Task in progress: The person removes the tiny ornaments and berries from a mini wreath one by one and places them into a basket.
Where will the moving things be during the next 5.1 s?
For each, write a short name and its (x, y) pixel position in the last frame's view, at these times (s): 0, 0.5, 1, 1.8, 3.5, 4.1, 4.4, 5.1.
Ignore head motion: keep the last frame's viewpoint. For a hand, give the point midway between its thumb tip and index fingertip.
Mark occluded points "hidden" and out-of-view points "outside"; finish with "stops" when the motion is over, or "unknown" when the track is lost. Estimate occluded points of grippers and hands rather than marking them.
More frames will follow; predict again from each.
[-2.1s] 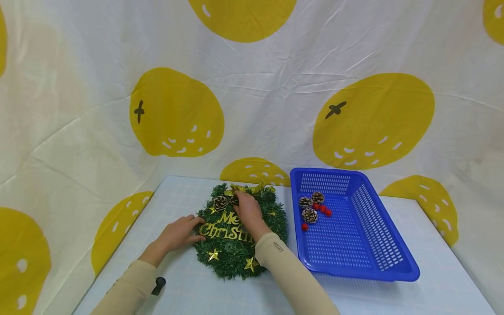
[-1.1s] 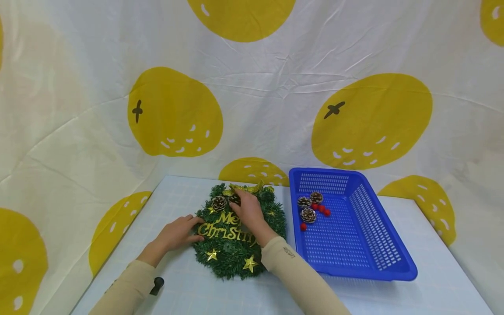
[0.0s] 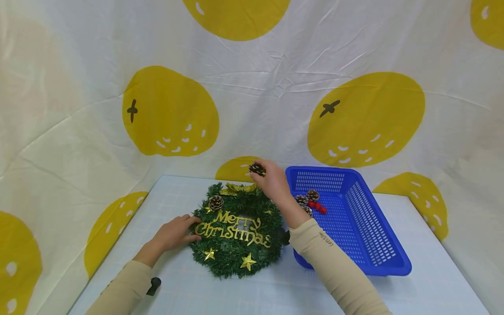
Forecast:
small brown pine cone: (257, 169) (277, 166) (294, 166) (307, 179) (299, 192) stops
right hand: (251, 167) (270, 165) (289, 165) (305, 178) (299, 175) (282, 165) (270, 165) (248, 171)

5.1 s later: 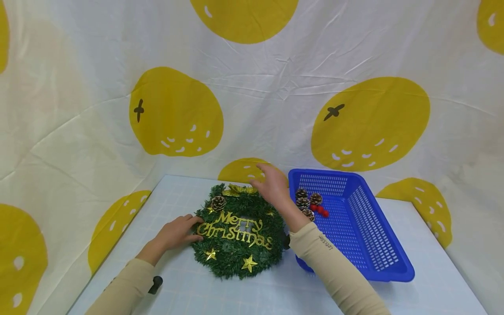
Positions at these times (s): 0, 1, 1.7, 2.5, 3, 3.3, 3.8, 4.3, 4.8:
right hand: (251, 172) (225, 191) (221, 202) unknown

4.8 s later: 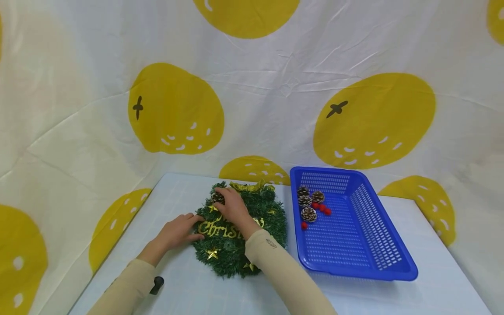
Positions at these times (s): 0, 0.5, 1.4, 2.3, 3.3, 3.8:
small brown pine cone: (218, 197) (223, 189) (242, 169) (277, 157) (314, 162) (321, 176)
right hand: (212, 198) (216, 189) (234, 166) (272, 152) (311, 159) (318, 173)

